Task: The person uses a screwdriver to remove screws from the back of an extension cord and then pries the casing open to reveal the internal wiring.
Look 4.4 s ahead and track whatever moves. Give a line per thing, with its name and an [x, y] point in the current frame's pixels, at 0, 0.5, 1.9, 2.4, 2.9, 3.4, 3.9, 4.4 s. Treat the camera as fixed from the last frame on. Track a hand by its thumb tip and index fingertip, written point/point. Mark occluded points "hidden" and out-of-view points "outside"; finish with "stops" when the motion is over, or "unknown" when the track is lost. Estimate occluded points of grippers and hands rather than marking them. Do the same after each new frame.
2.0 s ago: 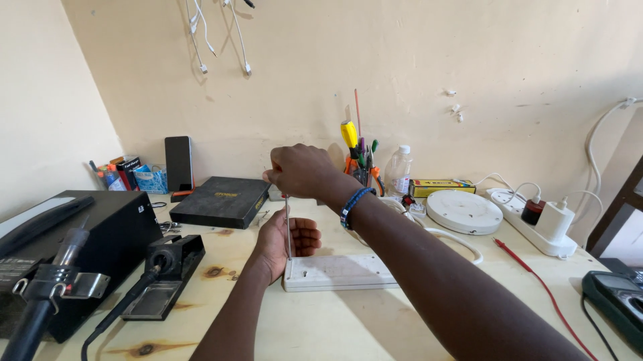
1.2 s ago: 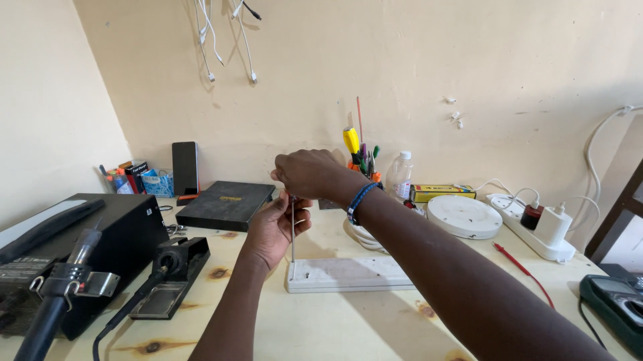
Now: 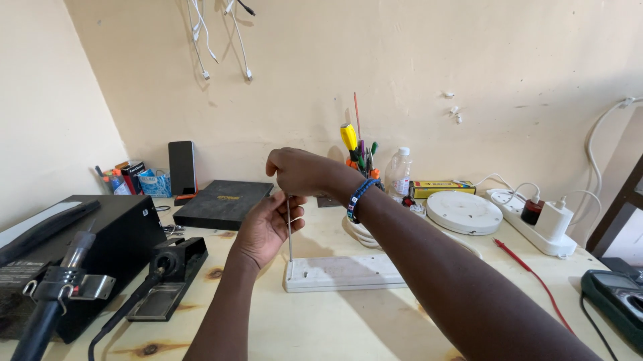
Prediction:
left hand: [280, 192]/[293, 192] [282, 192]/[291, 196] [283, 199]/[283, 196] [291, 203]/[283, 195] [289, 207]/[286, 202] [289, 239]/[296, 224] [292, 260]/[304, 248] [291, 260]/[303, 249]
right hand: [278, 175]/[273, 177] [277, 170]/[271, 174] [281, 183]/[272, 182] [282, 186]/[272, 179] [272, 198]/[270, 186] [275, 194]/[277, 175] [277, 189]/[275, 178] [291, 190]/[273, 173]

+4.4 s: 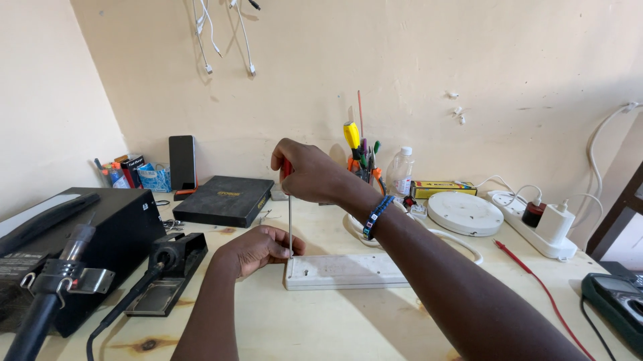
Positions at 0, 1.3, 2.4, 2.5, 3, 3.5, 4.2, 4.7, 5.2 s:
red-handled screwdriver: [289, 207] [286, 224] [281, 223] [281, 222] [283, 219] [288, 220] [283, 211] [287, 207] [281, 210]
white power strip body with cord: [367, 284] [364, 284] [364, 285] [363, 283] [363, 284] [361, 283] [353, 276] stops
white power strip back cover: [367, 267] [364, 266] [364, 267] [364, 266] [363, 266] [361, 265] [351, 261] stops
left hand: [290, 257]/[303, 247] [291, 262]/[304, 249] [291, 260]/[304, 248] [292, 261]/[304, 247] [301, 261]/[307, 248] [312, 265]/[312, 252] [312, 249]/[310, 240] stops
right hand: [293, 187]/[275, 170] [273, 197]/[272, 205] [264, 192]/[256, 192] [280, 194]/[261, 200] [278, 198]/[265, 199] [272, 195]/[279, 181] [281, 183]/[269, 165] [285, 173]/[278, 153] [276, 177]/[267, 158]

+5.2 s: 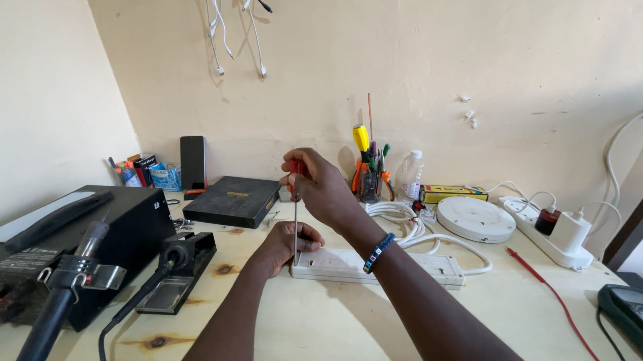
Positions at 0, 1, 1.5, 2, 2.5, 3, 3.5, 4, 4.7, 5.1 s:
red-handled screwdriver: [295, 210] [293, 213] [298, 216] [306, 222] [303, 223] [304, 222] [309, 210] [364, 197] [347, 244] [358, 249]
white power strip body with cord: [365, 280] [363, 280] [361, 279] [364, 280] [360, 280] [358, 280] [371, 281] [376, 282] stops
white power strip back cover: [359, 264] [354, 265] [355, 265] [357, 265] [355, 264] [352, 266] [365, 265] [376, 265] stops
left hand: [325, 252]/[320, 242] [325, 253]/[321, 244] [326, 251]/[323, 242] [325, 250]/[323, 242] [326, 252]/[323, 244] [325, 253]/[323, 245] [326, 252]/[324, 242] [331, 247]/[333, 237] [341, 248]/[339, 251] [352, 276]/[341, 252]
right hand: [292, 177]/[283, 158] [289, 183]/[279, 163] [290, 185]/[284, 158] [292, 193]/[290, 177] [293, 195]/[288, 168] [296, 190]/[292, 165] [305, 180]/[298, 154] [383, 184]/[385, 176] [367, 248]/[365, 239] [423, 289]/[421, 257]

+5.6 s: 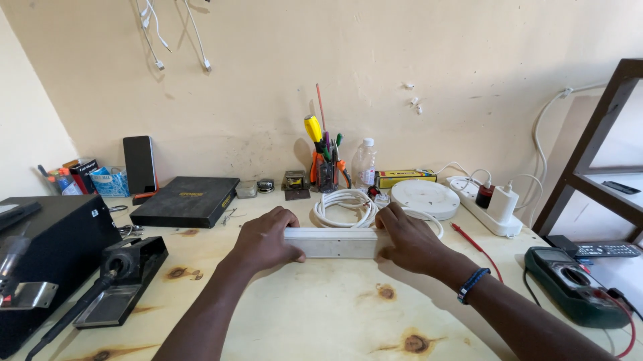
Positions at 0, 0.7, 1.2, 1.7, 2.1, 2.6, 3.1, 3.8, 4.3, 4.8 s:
white power strip body with cord: [332, 233] [339, 250] [349, 253] [349, 253] [350, 251] [347, 251] [344, 244] [347, 238] [343, 240] [340, 239]
white power strip back cover: [332, 249] [339, 264] [349, 273] [348, 272] [348, 272] [348, 272] [344, 265] [344, 254] [343, 258] [342, 268]
left hand: [302, 255]/[296, 230] [304, 274]/[301, 255] [329, 283]/[329, 245] [333, 280]/[332, 243] [329, 278]/[328, 244] [330, 280]/[327, 246] [319, 264]/[301, 238] [332, 262]/[329, 238] [327, 266]/[331, 255] [329, 284]/[333, 279]
right hand: [380, 257]/[378, 229] [390, 267]/[379, 242] [392, 268]/[371, 241] [391, 263]/[373, 239] [392, 260]/[377, 241] [390, 253]/[376, 242] [388, 241]/[379, 238] [388, 235]/[379, 237] [387, 234]/[378, 234] [385, 229]/[378, 230]

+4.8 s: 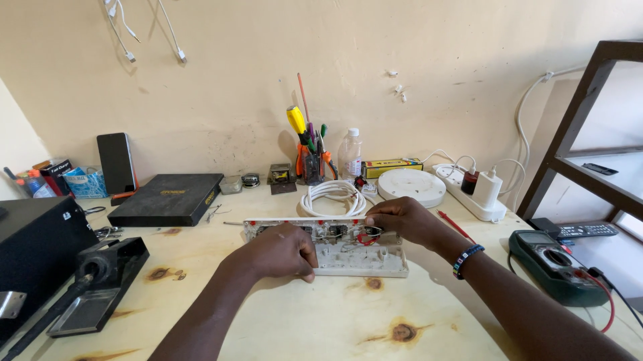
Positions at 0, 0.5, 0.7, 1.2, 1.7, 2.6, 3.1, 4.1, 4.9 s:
white power strip back cover: [327, 261] [319, 272] [319, 272] [319, 272] [319, 272] [317, 272] [317, 273] [290, 293] [298, 292]
left hand: [314, 277]/[318, 272] [308, 248]/[312, 247] [277, 209]/[281, 209] [254, 214]/[258, 218] [258, 214]/[260, 221] [255, 213]/[257, 225] [259, 209]/[258, 230] [263, 215]/[250, 235] [258, 213]/[258, 221]
right hand: [370, 219]/[362, 220] [366, 219]/[360, 221] [370, 219]/[365, 221] [376, 219]/[369, 219] [382, 211]/[374, 213] [339, 263]/[340, 258] [338, 282]/[347, 284] [310, 283]/[314, 283] [387, 235]/[379, 237]

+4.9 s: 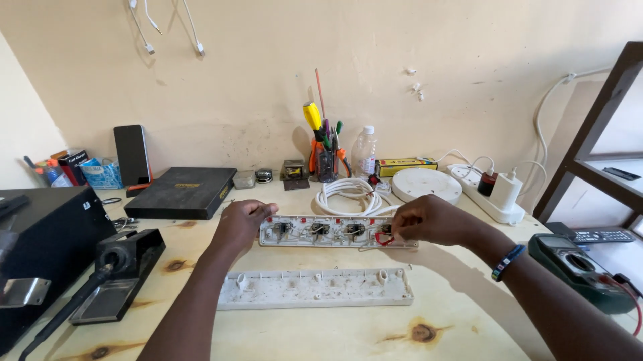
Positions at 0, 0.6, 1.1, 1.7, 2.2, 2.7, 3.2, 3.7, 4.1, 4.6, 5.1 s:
left hand: [273, 208]/[273, 216] [270, 204]/[270, 218] [253, 205]/[261, 218] [255, 205]/[263, 220] [257, 206]/[265, 222] [262, 207]/[268, 223] [268, 208]/[268, 218] [267, 206]/[269, 219] [268, 208]/[269, 220] [265, 206]/[269, 219] [257, 204]/[262, 220]
right hand: [403, 234]/[395, 235] [404, 258]/[397, 261] [354, 307]/[344, 266] [352, 308]/[344, 268] [359, 282]/[353, 270] [359, 294]/[355, 275] [377, 254]/[371, 243] [406, 261]/[402, 262] [390, 251]/[387, 252] [418, 258]/[411, 258] [345, 307]/[331, 262]

